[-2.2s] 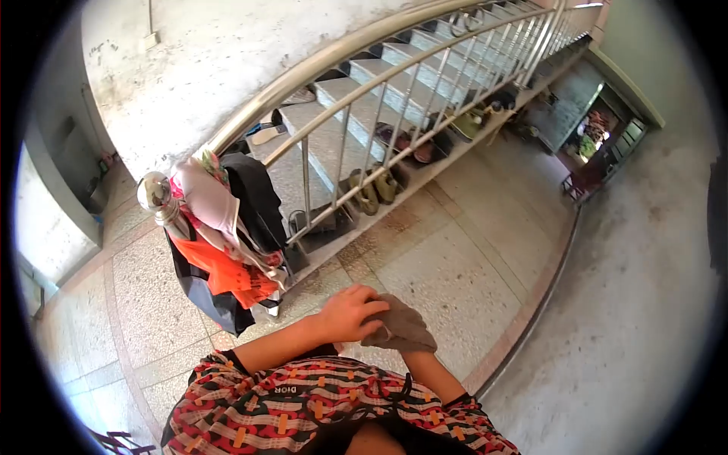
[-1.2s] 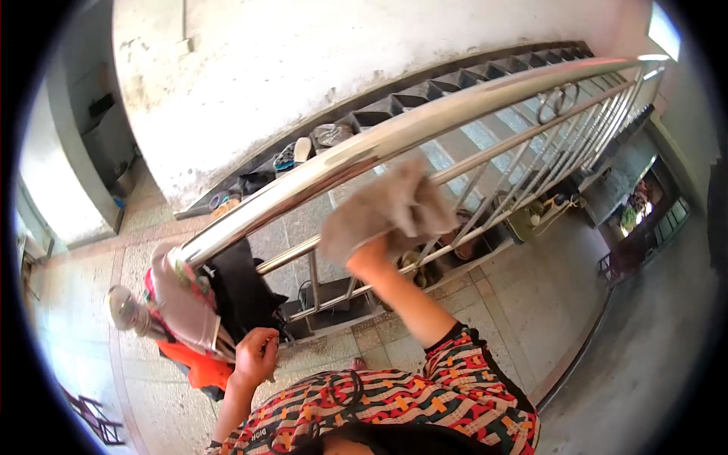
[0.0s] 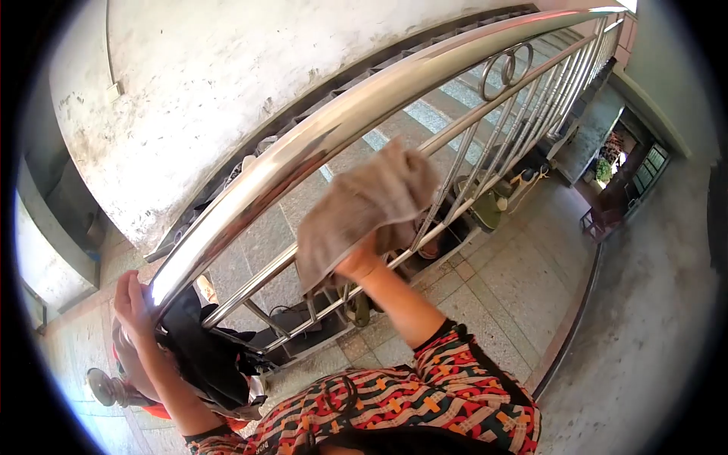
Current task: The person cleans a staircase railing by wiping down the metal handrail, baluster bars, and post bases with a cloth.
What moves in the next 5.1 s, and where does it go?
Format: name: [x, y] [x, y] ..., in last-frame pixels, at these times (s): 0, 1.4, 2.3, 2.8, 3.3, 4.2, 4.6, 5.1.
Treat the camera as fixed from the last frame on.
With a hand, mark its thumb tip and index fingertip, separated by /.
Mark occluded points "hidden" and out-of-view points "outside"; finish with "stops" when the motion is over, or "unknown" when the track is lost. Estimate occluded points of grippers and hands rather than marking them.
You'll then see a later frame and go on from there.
gray-brown cleaning cloth: [364, 207] [374, 202] [386, 259] [398, 214] [374, 278] [396, 220] [381, 266] [383, 260]
right hand: [320, 234]/[334, 201] [332, 214]/[354, 177] [386, 233]/[386, 237] [407, 174]/[410, 168] [376, 257]/[375, 257] [403, 191]/[400, 185] [376, 249]/[376, 247] [383, 239]/[383, 236]

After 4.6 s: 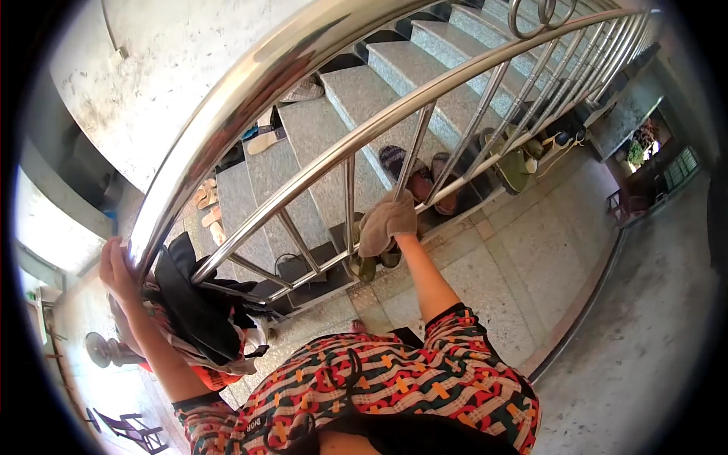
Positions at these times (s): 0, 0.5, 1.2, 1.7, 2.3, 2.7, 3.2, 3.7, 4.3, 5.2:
gray-brown cleaning cloth: [388, 221] [391, 213] [399, 189] [390, 232] [495, 108] [457, 153] [425, 207] [462, 161] [443, 181] [435, 207]
right hand: [384, 201]/[384, 198] [391, 191]/[393, 187] [411, 162]/[405, 153] [401, 206]/[396, 205] [480, 73]/[489, 66] [460, 114]/[464, 119] [428, 180]/[432, 188] [458, 126]/[460, 137] [434, 155]/[441, 155] [433, 195]/[435, 195]

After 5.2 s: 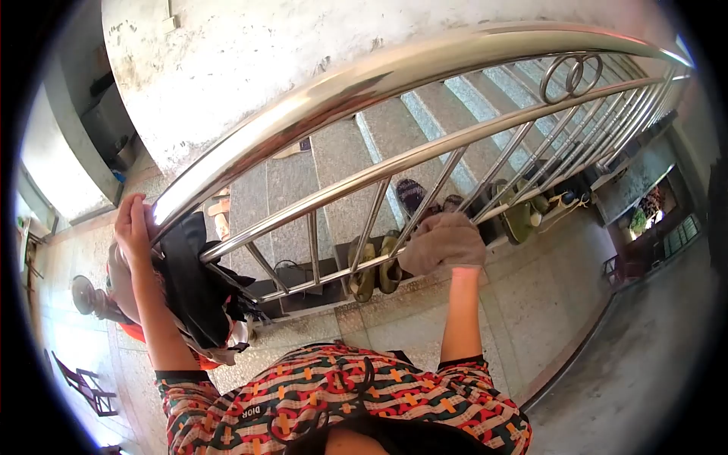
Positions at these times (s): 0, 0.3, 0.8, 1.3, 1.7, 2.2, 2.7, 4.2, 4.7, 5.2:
gray-brown cleaning cloth: [444, 241] [418, 221] [360, 248] [353, 268] [369, 225] [359, 253] [353, 273] [315, 276] [322, 284] [322, 247]
left hand: [135, 200]/[141, 195] [135, 199]/[141, 195] [135, 199]/[141, 194] [136, 200]/[141, 197] [136, 200]/[141, 194] [135, 199]/[141, 195] [135, 199]/[141, 195] [142, 196]/[149, 195] [125, 218]/[138, 224] [126, 219]/[138, 226]
right hand: [443, 230]/[445, 230] [392, 201]/[392, 191] [358, 236]/[364, 228] [349, 255]/[353, 250] [366, 204]/[370, 193] [360, 235]/[362, 229] [350, 261]/[357, 255] [305, 263]/[301, 261] [317, 274]/[315, 271] [320, 231]/[327, 216]

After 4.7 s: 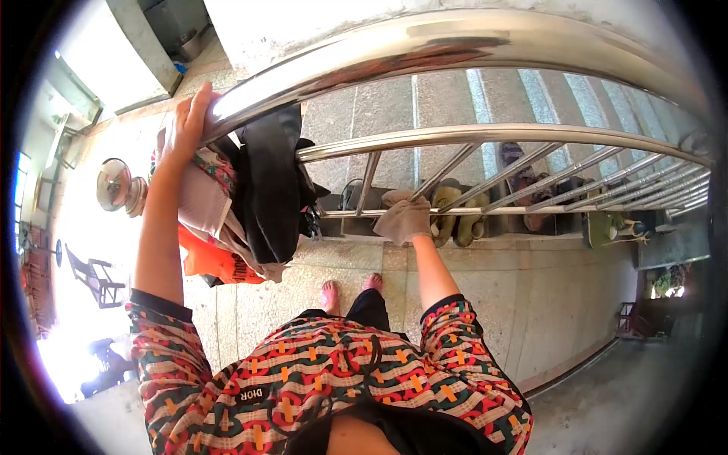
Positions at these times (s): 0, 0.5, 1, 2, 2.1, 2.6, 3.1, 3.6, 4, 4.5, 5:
gray-brown cleaning cloth: [403, 217] [448, 182] [413, 204] [390, 225] [383, 227] [378, 185] [361, 205] [359, 211] [360, 217] [375, 213] [323, 67]
right hand: [402, 205]/[399, 202] [454, 165]/[464, 152] [411, 186]/[411, 184] [390, 205]/[393, 202] [388, 200]/[390, 195] [368, 168]/[370, 152] [355, 183]/[356, 186] [351, 195]/[356, 198] [354, 200]/[355, 200] [373, 191]/[367, 188] [271, 85]/[274, 51]

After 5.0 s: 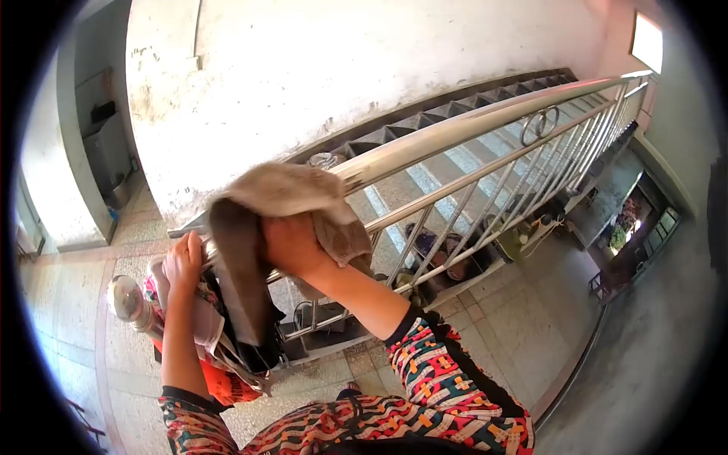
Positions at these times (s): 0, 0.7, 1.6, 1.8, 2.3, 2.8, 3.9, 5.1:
gray-brown cleaning cloth: [284, 210] [443, 141] [408, 179] [438, 152] [517, 116] [433, 160] [457, 143] [513, 119]
left hand: [194, 234]/[195, 246] [194, 238]/[197, 246] [191, 239]/[195, 248] [191, 242]/[193, 247] [192, 248]/[191, 246] [192, 238]/[197, 253] [192, 252]/[190, 243] [180, 256]/[174, 239]
right hand: [258, 224]/[256, 204] [458, 110]/[455, 101] [387, 187]/[391, 147] [431, 149]/[433, 123] [527, 86]/[528, 79] [392, 121]/[408, 123] [480, 137]/[483, 105] [538, 117]/[541, 111]

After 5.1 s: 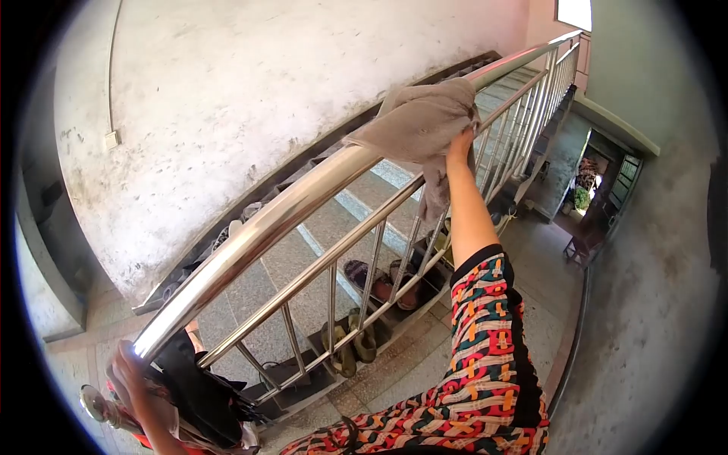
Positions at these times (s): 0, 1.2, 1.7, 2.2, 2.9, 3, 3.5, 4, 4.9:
gray-brown cleaning cloth: [423, 127] [419, 179] [407, 211] [376, 241] [435, 203] [439, 201] [508, 160] [484, 134] [498, 116]
left hand: [128, 353]/[118, 339] [130, 353]/[123, 343] [130, 360]/[123, 349] [126, 353]/[119, 346] [166, 354]/[153, 341] [213, 345]/[211, 330] [386, 241]/[395, 233] [392, 194]/[379, 212] [388, 196]/[378, 213]
right hand: [453, 117]/[456, 109] [415, 145]/[407, 143] [414, 178]/[420, 160] [367, 240]/[365, 217] [441, 179]/[447, 164] [449, 174]/[453, 160] [506, 142]/[506, 136] [479, 128]/[481, 112] [503, 93]/[502, 94]

